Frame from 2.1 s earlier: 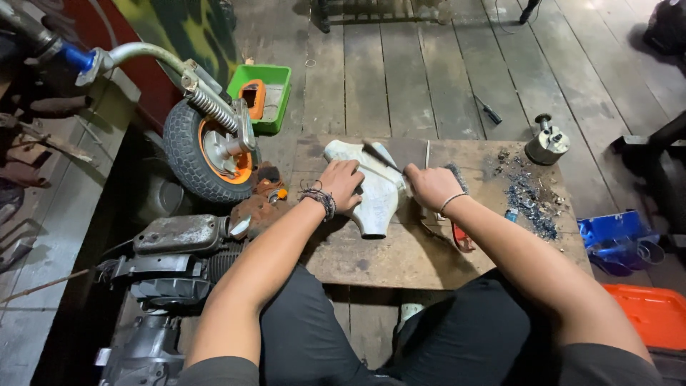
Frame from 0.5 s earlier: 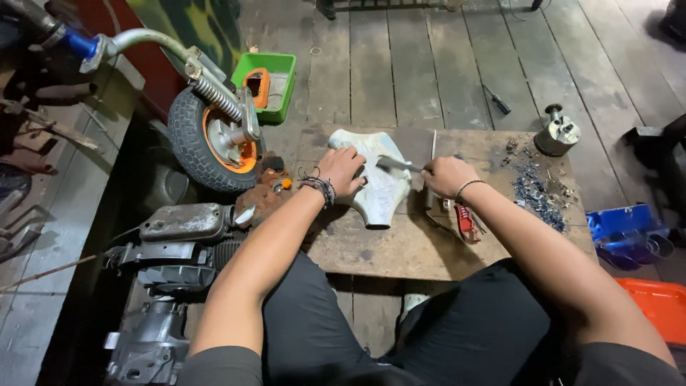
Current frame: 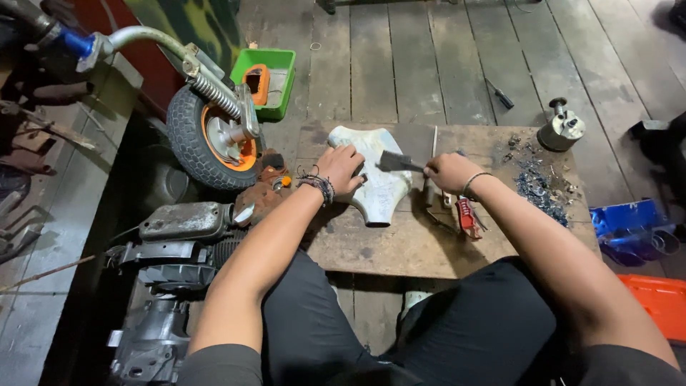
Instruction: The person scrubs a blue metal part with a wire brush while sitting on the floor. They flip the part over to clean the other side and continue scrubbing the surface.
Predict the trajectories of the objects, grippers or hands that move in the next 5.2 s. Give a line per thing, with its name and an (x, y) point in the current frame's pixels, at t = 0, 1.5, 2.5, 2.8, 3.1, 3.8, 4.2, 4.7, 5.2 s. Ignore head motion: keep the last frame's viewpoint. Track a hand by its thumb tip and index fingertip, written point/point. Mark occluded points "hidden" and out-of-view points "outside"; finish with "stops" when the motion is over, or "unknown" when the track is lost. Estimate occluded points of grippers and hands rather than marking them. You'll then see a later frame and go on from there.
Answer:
pale blue-white metal handlebar cover: (375, 175) (373, 174) (371, 141) (370, 142) (373, 141) stops
dark flat metal scraper: (404, 164) (409, 145) (400, 145) (406, 149) (411, 152) (424, 186) (429, 200) (437, 214) (437, 214)
red-handled wire brush: (465, 207) (465, 207) (465, 207) (465, 207) (465, 207) (465, 207) (465, 207) (456, 176) (456, 175)
left hand: (361, 178)/(358, 163) (371, 160)/(349, 171) (377, 160)/(356, 145) (372, 166)/(352, 148) (374, 170)/(353, 152) stops
right hand: (426, 169)/(427, 172) (434, 157)/(431, 156) (432, 154)/(434, 152) (444, 158)/(448, 159) (441, 147)/(438, 147) (445, 169)/(447, 166) (444, 188)/(449, 177) (447, 203)/(458, 198) (444, 193)/(465, 184)

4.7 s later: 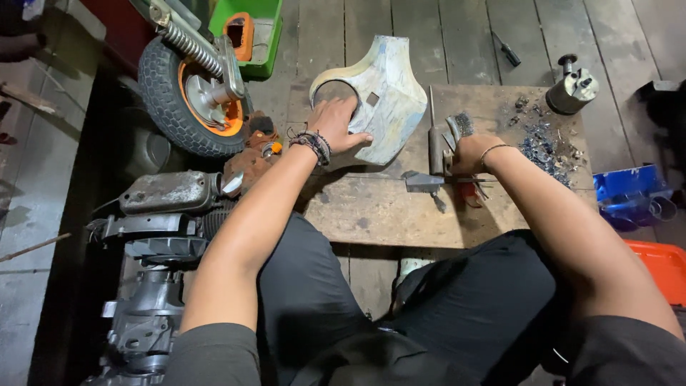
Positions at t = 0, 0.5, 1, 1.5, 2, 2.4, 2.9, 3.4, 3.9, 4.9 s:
dark flat metal scraper: (437, 181) (437, 181) (437, 181) (437, 181) (422, 184) (423, 178) (446, 129) (461, 143) (456, 142) hidden
red-handled wire brush: (464, 145) (468, 146) (483, 134) (487, 145) stops
small thin wire brush: (437, 199) (437, 199) (437, 199) (437, 199) (437, 199) (437, 199) (437, 199) (437, 199) (435, 190) (397, 114)
right hand: (449, 172)/(460, 166) (446, 161)/(468, 151) (477, 152)/(485, 150) (449, 160)/(457, 157) (426, 194)/(437, 179) (432, 194)/(436, 178) (447, 139)/(455, 135) (455, 145)/(473, 136) (425, 192)/(438, 183) (421, 122)/(423, 122)

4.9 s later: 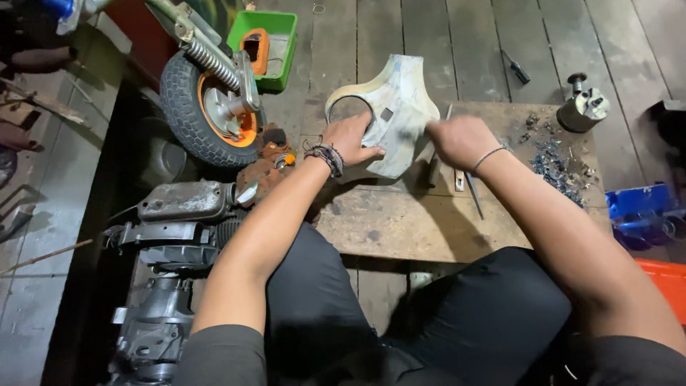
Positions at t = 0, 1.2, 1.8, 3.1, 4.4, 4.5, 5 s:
small thin wire brush: (416, 131) (413, 155) (427, 131) (422, 146) (420, 146) (426, 130) (433, 124)
right hand: (435, 137)/(437, 137) (433, 153)/(431, 150) (443, 131)/(445, 132) (439, 141)/(439, 139) (438, 148)/(437, 144) (446, 135)/(448, 133) (449, 133)/(452, 133)

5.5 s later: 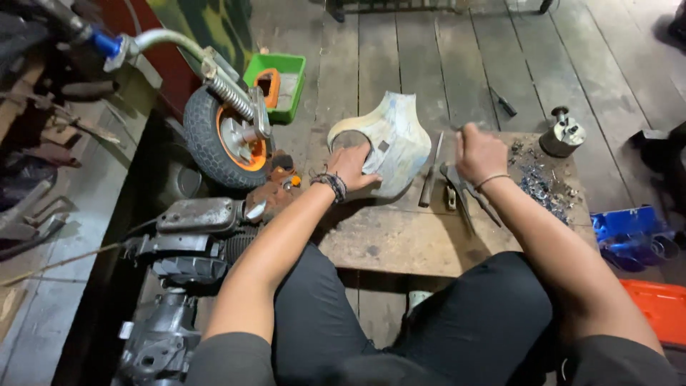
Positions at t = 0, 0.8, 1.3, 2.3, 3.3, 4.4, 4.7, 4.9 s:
small thin wire brush: (450, 129) (410, 149) (406, 143) (396, 161) (442, 131) (401, 159) (439, 132) (401, 163)
right hand: (453, 137)/(465, 143) (425, 155)/(434, 153) (422, 147)/(429, 149) (416, 164)/(420, 164) (452, 145)/(465, 152) (419, 163)/(427, 163) (449, 143)/(459, 147) (421, 165)/(424, 163)

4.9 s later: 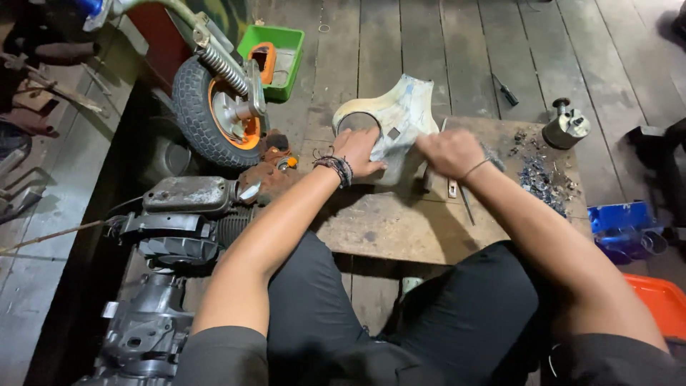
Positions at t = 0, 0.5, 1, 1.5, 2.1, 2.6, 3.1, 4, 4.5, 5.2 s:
pale blue-white metal handlebar cover: (393, 131) (390, 129) (388, 130) (387, 129) (377, 125) (376, 126) (383, 130) (386, 131) (402, 137) (405, 140)
small thin wire brush: (405, 147) (416, 132) (403, 147) (419, 137) (455, 121) (456, 122) (465, 126) (448, 126) (456, 94) (456, 98)
left hand: (386, 167)/(375, 142) (381, 166)/(370, 140) (380, 166)/(367, 140) (381, 165)/(366, 142) (377, 160)/(360, 137) (378, 159)/(360, 137) (381, 168)/(365, 141) (382, 167)/(367, 144) (397, 174)/(384, 148) (396, 174)/(385, 150)
right hand: (426, 150)/(429, 148) (441, 140)/(442, 140) (428, 151)/(429, 151) (440, 143)/(443, 143) (469, 134)/(475, 146) (471, 133)/(479, 145) (477, 138)/(485, 149) (463, 138)/(471, 150) (469, 106)/(484, 115) (471, 109)/(481, 116)

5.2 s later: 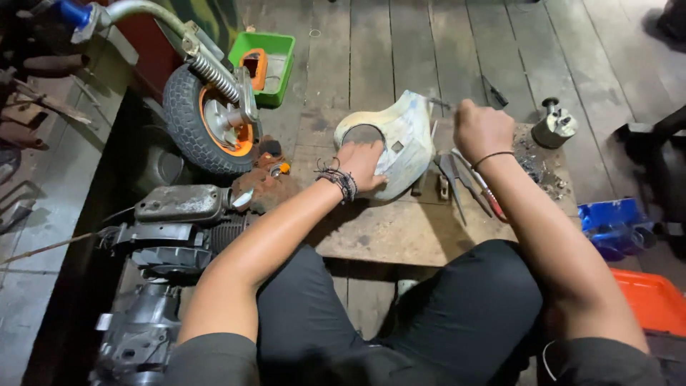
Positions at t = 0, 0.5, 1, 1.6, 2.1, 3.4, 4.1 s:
small thin wire brush: (443, 104) (416, 128) (429, 117) (423, 122) (418, 134) (445, 122) (431, 125)
right hand: (457, 114)/(468, 121) (428, 132)/(438, 136) (444, 124)/(452, 132) (440, 126)/(448, 134) (430, 135)/(437, 140) (458, 127)/(466, 134) (438, 132)/(448, 134)

